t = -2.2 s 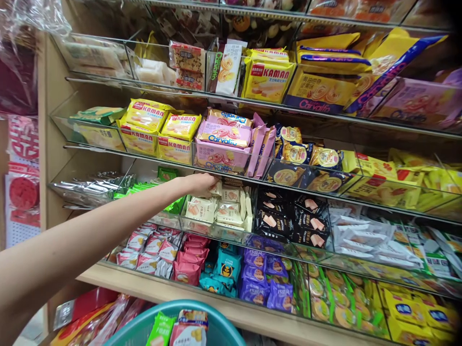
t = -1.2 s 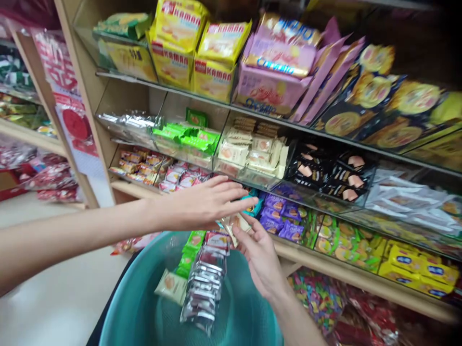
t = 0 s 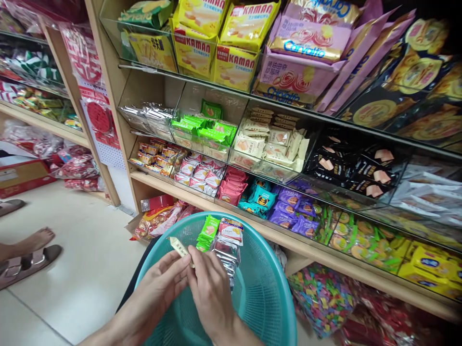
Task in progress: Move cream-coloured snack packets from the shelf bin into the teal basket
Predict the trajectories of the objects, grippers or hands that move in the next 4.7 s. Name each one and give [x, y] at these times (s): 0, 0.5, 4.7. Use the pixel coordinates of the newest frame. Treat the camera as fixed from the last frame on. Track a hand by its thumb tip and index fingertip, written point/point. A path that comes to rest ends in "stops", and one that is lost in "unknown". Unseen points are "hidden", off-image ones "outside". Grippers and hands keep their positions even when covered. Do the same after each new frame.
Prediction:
left hand: [191, 256]/[190, 256] [178, 258]/[184, 250] [178, 207]/[180, 201]
right hand: [192, 266]/[187, 246] [249, 282]/[255, 258] [252, 142]/[257, 113]

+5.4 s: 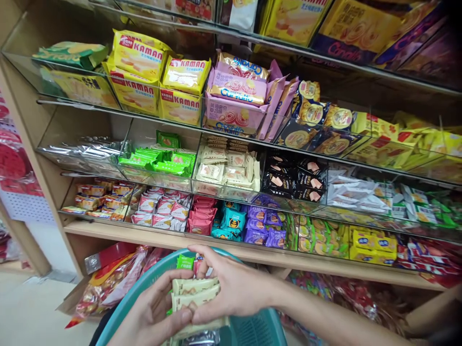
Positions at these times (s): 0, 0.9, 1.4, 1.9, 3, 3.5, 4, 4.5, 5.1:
stack of cream snack packets: [196, 302] [223, 293] [225, 296] [222, 297] [208, 303] [205, 312] [209, 314] [229, 310] [221, 305]
left hand: [190, 307]/[194, 279] [217, 290]/[220, 274] [218, 298]/[219, 275] [216, 298]/[217, 279] [194, 313]/[187, 285] [200, 315]/[197, 288] [205, 308]/[214, 291] [216, 324]/[226, 306] [218, 337]/[217, 276]
right hand: [192, 344]/[185, 251] [230, 333]/[240, 250] [224, 324]/[241, 256] [224, 332]/[239, 256] [225, 325]/[248, 253] [214, 344]/[241, 259] outside/[234, 259] [246, 326]/[237, 261] [234, 321]/[240, 262]

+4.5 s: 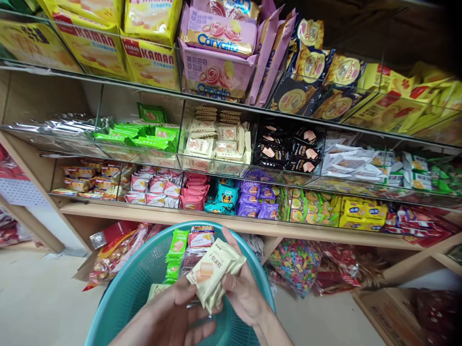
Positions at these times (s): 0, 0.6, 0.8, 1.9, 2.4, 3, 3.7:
stack of cream snack packets: [214, 272] [208, 268] [208, 264] [181, 268] [160, 298] [167, 293] [167, 290]
left hand: [200, 283]/[214, 269] [205, 293]/[205, 245] [203, 287]/[204, 245] [178, 281]/[187, 252] [153, 303]/[166, 291] [155, 300]/[172, 273] [154, 300]/[172, 274]
right hand: [227, 283]/[226, 231] [216, 280]/[229, 232] [211, 275]/[226, 234] [211, 251]/[203, 240] [255, 259]/[246, 245] [254, 265]/[245, 252] [251, 269]/[242, 258]

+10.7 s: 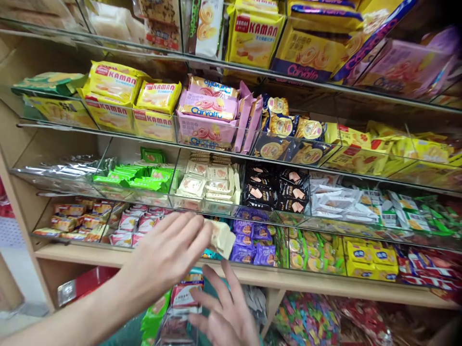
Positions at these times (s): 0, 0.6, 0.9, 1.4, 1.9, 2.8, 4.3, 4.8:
stack of cream snack packets: [219, 237] [209, 293] [200, 298] [190, 296] outside [195, 329] [143, 344] outside
left hand: [200, 239]/[210, 227] [186, 314]/[210, 273] [180, 311]/[199, 260] [170, 308]/[195, 259] outside outside/[208, 308] outside/[157, 315] outside

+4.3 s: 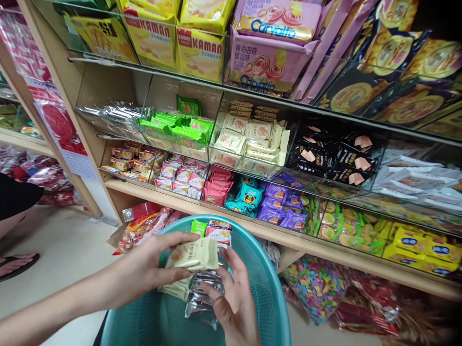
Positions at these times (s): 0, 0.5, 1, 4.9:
stack of cream snack packets: [193, 255] [178, 266] [182, 263] [179, 276]
left hand: [190, 271]/[201, 239] [162, 269]/[178, 259] [170, 271]/[180, 265] [222, 259]/[222, 248]

